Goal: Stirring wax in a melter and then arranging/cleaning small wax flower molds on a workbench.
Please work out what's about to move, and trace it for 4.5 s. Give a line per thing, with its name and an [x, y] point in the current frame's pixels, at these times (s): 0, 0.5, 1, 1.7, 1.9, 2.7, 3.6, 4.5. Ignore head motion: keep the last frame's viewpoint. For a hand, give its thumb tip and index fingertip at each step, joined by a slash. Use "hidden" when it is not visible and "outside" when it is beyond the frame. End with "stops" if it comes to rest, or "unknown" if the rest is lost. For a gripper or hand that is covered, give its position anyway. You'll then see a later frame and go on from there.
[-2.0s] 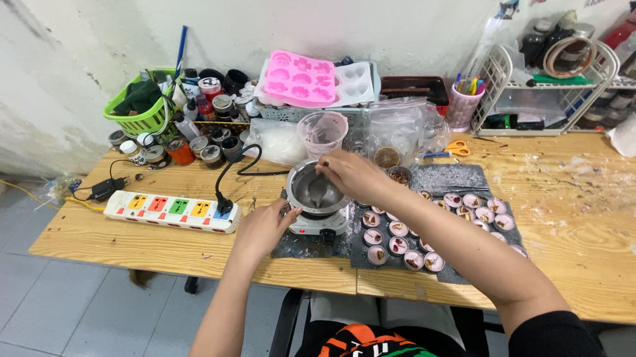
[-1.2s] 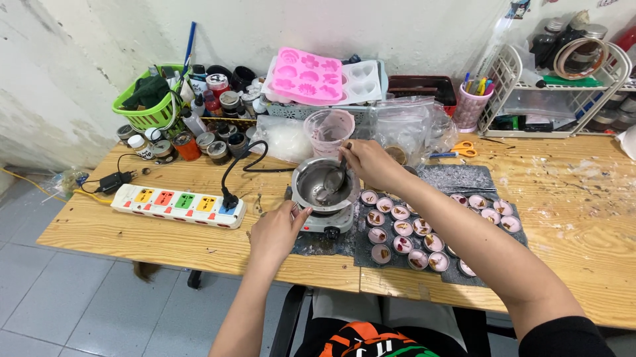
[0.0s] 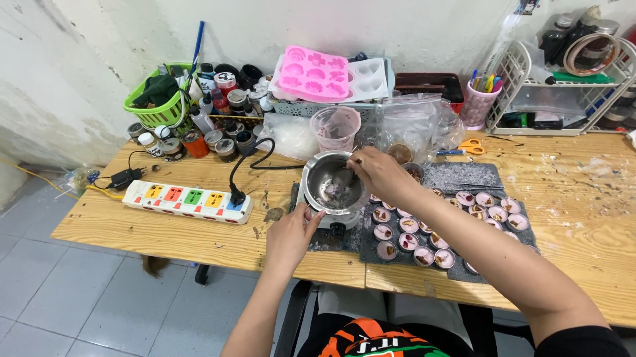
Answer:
metal spoon: [351, 178] [341, 178] [345, 179] [346, 178] [346, 179] [340, 187] [357, 173] [358, 186]
right hand: [349, 166]/[353, 163] [344, 169]/[343, 166] [349, 175]/[350, 170] [354, 179]/[355, 174] [355, 172]/[353, 173] [347, 193]/[347, 187] [372, 187]/[363, 179] [380, 215]/[365, 197]

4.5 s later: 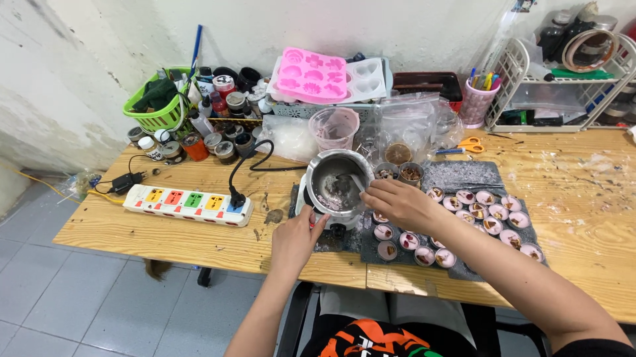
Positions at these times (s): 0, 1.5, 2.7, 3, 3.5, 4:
right hand: [379, 212]/[363, 194] [365, 209]/[357, 199] [376, 205]/[367, 199] [379, 219]/[365, 205] [377, 218]/[366, 204] [373, 209]/[364, 201]

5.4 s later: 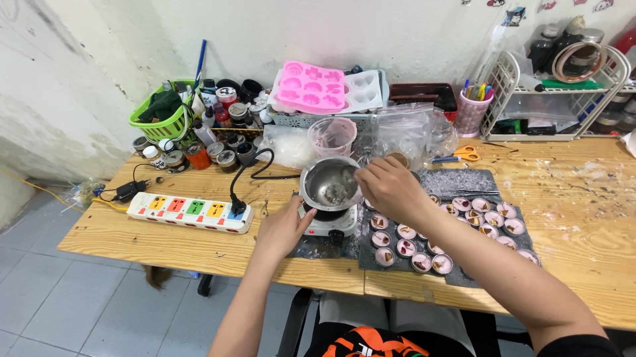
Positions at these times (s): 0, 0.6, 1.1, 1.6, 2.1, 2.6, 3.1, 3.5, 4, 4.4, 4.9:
metal spoon: [352, 176] [330, 179] [348, 179] [331, 178] [329, 190] [345, 186] [326, 187] [332, 184] [344, 179] [339, 175] [348, 185]
left hand: [314, 212]/[301, 201] [310, 204]/[304, 195] [306, 206]/[303, 192] [307, 204]/[300, 192] [307, 201]/[304, 186] [307, 204]/[302, 189] [306, 202]/[303, 185] [308, 207]/[300, 207] [309, 210]/[301, 209] [315, 214]/[304, 217] [316, 215]/[305, 219]
right hand: [358, 181]/[361, 176] [327, 168]/[326, 162] [345, 170]/[351, 170] [327, 165]/[330, 163] [323, 180]/[319, 176] [340, 173]/[345, 168] [326, 183]/[323, 178] [337, 185]/[336, 177] [369, 178]/[350, 174] [358, 177]/[343, 173] [367, 191]/[356, 185]

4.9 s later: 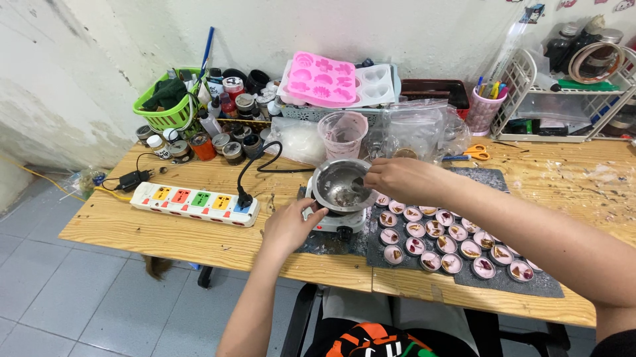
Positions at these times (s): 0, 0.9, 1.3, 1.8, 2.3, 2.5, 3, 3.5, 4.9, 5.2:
left hand: [327, 212]/[314, 216] [314, 200]/[309, 183] stops
right hand: [379, 190]/[368, 183] [357, 212]/[350, 191] [372, 210]/[355, 201] [368, 212]/[355, 205] [362, 214]/[356, 206] [362, 213]/[356, 205] [364, 211]/[358, 200] [368, 213]/[359, 205] stops

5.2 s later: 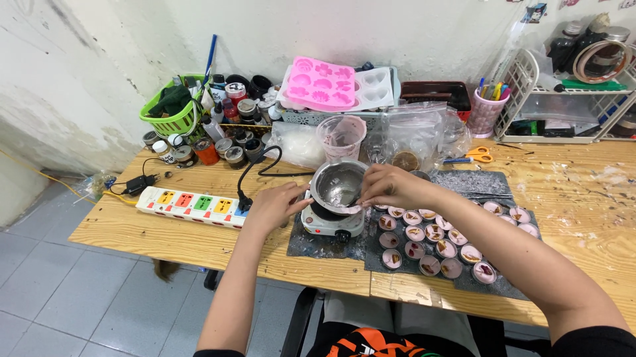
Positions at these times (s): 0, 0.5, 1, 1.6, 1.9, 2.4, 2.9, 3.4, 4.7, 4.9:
metal spoon: [366, 175] [366, 175] [349, 168] [391, 155] [394, 161] [386, 169] [403, 175] [379, 175] [375, 194] [365, 190]
left hand: [310, 203]/[308, 186] [314, 209]/[306, 193] [321, 219]/[313, 208] [322, 214]/[311, 203] [324, 213]/[310, 204] [324, 213]/[311, 203] [324, 212]/[311, 204] [326, 211]/[314, 203] [332, 211]/[318, 204] [333, 211]/[318, 205]
right hand: [367, 209]/[360, 204] [379, 150]/[375, 135] [362, 160]/[357, 163] [412, 155]/[402, 154] [421, 161]/[409, 161] [414, 171]/[404, 169] [427, 175]/[416, 173] [405, 180]/[396, 180] [390, 210]/[387, 201] [378, 195]/[372, 186]

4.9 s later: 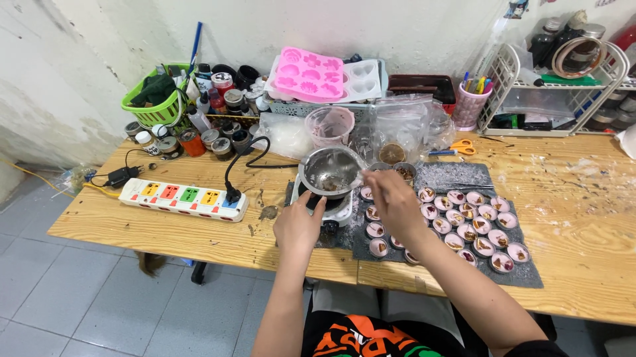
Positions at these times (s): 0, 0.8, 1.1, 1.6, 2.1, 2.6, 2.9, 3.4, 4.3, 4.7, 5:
small steel melting pot with wire handle: [332, 171] [318, 171] [320, 172] stops
metal spoon: [358, 173] [346, 162] stops
left hand: [324, 199]/[310, 194] [304, 200]/[290, 187] [304, 202]/[291, 187] [304, 201]/[292, 187] [305, 201]/[292, 187] [305, 202]/[293, 188] [304, 201]/[292, 188] [278, 204]/[263, 193] [299, 230]/[294, 230] [323, 222]/[318, 219] [322, 181]/[324, 170]
right hand: [369, 182]/[363, 174] [381, 166]/[381, 167] [359, 207]/[357, 197] [356, 209]/[357, 201] [360, 213]/[360, 206] [360, 212]/[358, 206] [379, 194]/[378, 189] [344, 176]/[345, 172] [354, 181]/[355, 176] [370, 184]/[374, 182] [397, 191]/[394, 181]

